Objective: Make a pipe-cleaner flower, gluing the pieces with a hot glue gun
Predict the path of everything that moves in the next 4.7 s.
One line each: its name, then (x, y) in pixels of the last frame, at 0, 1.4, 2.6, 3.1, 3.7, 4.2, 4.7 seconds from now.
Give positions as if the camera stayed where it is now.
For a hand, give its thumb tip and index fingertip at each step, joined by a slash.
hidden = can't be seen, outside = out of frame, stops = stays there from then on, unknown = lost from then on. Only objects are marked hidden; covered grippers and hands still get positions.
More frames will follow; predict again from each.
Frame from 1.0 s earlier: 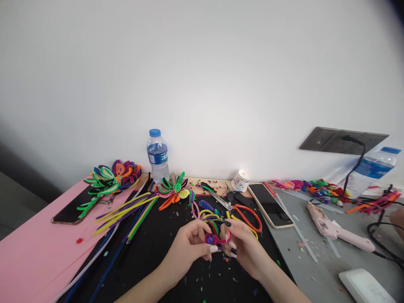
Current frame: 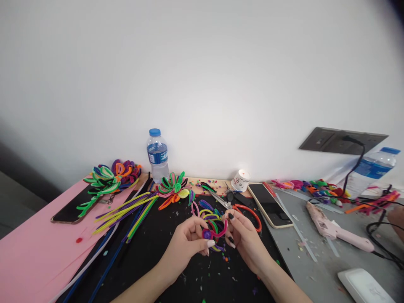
left hand: (214, 242)/(207, 231) (212, 236)/(205, 226) (214, 243)/(210, 231) (212, 242)/(211, 234) (209, 240)/(210, 235) (207, 237)/(208, 224) (208, 238)/(202, 220)
right hand: (230, 215)/(227, 220) (230, 224)/(228, 224) (219, 230)/(226, 236) (220, 228)/(227, 236) (219, 230)/(226, 237) (220, 227)/(226, 236) (221, 227)/(227, 235)

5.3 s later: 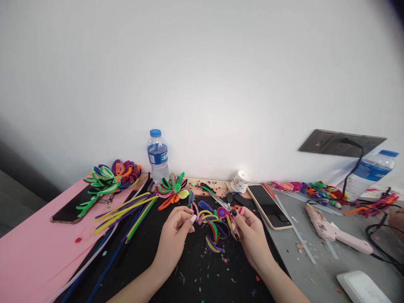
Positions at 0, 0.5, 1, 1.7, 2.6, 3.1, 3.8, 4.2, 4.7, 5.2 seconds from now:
purple and magenta pipe-cleaner coil: (222, 213) (225, 210) (209, 233) (204, 235) (202, 228) (201, 225) (203, 228) stops
pink hot glue gun: (328, 230) (328, 230) (328, 230) (328, 230) (308, 217) (296, 209) (238, 226) stops
left hand: (193, 216)/(194, 223) (186, 211)/(187, 227) (207, 242)/(212, 223) (207, 240)/(210, 235) (206, 235)/(205, 228) (207, 231)/(202, 223) (209, 237)/(202, 227) stops
right hand: (235, 211)/(239, 221) (238, 209)/(242, 219) (221, 227)/(228, 236) (227, 224)/(225, 225) unknown

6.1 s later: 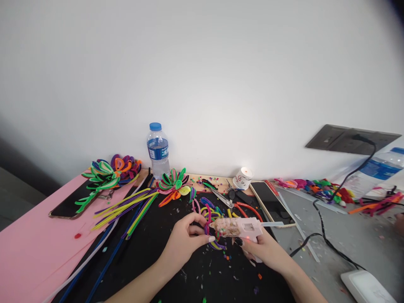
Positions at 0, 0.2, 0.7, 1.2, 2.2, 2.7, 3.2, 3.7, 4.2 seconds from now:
right hand: (239, 238)/(233, 230) (238, 237)/(233, 230) (239, 238)/(234, 233) (239, 241)/(234, 234) (240, 240)/(234, 232) (239, 239)/(233, 233) (238, 238)/(231, 230) (239, 237)/(236, 234) (239, 236)/(240, 235)

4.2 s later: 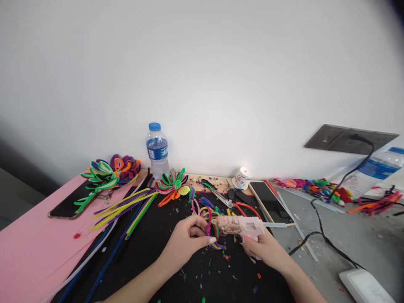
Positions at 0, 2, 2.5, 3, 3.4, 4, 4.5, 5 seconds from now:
purple and magenta pipe-cleaner coil: (208, 231) (210, 235) (210, 235) (209, 235) (211, 243) (216, 236) (215, 238) (209, 230)
pink hot glue gun: (247, 227) (254, 221) (299, 204) (307, 212) (316, 221) stops
left hand: (215, 240)/(208, 231) (217, 246)/(208, 235) (216, 247)/(208, 235) (216, 247)/(208, 235) (217, 254)/(213, 242) (217, 243)/(216, 233) (215, 239)/(213, 234) (210, 229)/(209, 222)
right hand: (238, 235)/(239, 235) (244, 227)/(237, 220) (295, 211)/(297, 211) unknown

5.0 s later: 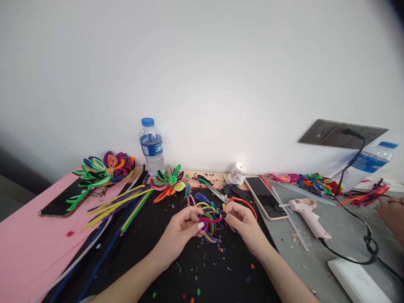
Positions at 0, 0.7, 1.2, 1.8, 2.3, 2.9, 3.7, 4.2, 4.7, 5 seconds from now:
purple and magenta pipe-cleaner coil: (204, 224) (201, 221) (198, 216) (197, 214) (199, 216) (203, 220) (204, 215) (203, 218) stops
left hand: (205, 223)/(204, 216) (202, 218)/(203, 216) (199, 215)/(200, 212) (197, 214)/(198, 209) (199, 215)/(201, 211) (203, 218)/(204, 215) stops
right hand: (223, 213)/(227, 218) (221, 216)/(226, 222) (218, 220)/(222, 226) (212, 227)/(218, 232) (209, 236)/(212, 237) (206, 243)/(210, 245) (210, 236)/(214, 237) (213, 236)/(216, 236) stops

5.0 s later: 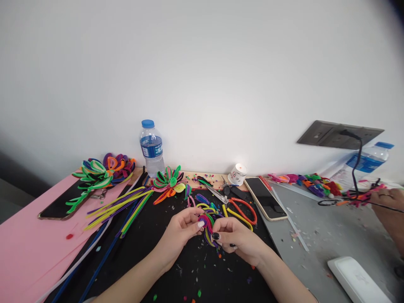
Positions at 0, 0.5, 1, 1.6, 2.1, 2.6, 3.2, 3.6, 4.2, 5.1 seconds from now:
purple and magenta pipe-cleaner coil: (204, 222) (204, 224) (205, 224) (207, 227) (208, 226) (206, 226) (206, 228) (206, 226) (206, 224) (207, 230)
left hand: (204, 222)/(205, 214) (205, 222)/(205, 218) (205, 224)/(206, 214) (207, 227)/(207, 216) (209, 227)/(208, 217) (205, 227)/(209, 220) (205, 231)/(210, 220) (206, 230)/(206, 217) (207, 227)/(204, 210) (207, 236)/(205, 220)
right hand: (215, 238)/(217, 238) (212, 239)/(214, 240) (210, 241)/(212, 242) (205, 240)/(208, 242) (207, 239)/(211, 238) (208, 236)/(212, 236) (210, 229)/(214, 235) (209, 229)/(214, 235) (208, 228)/(207, 231) (208, 229)/(210, 235)

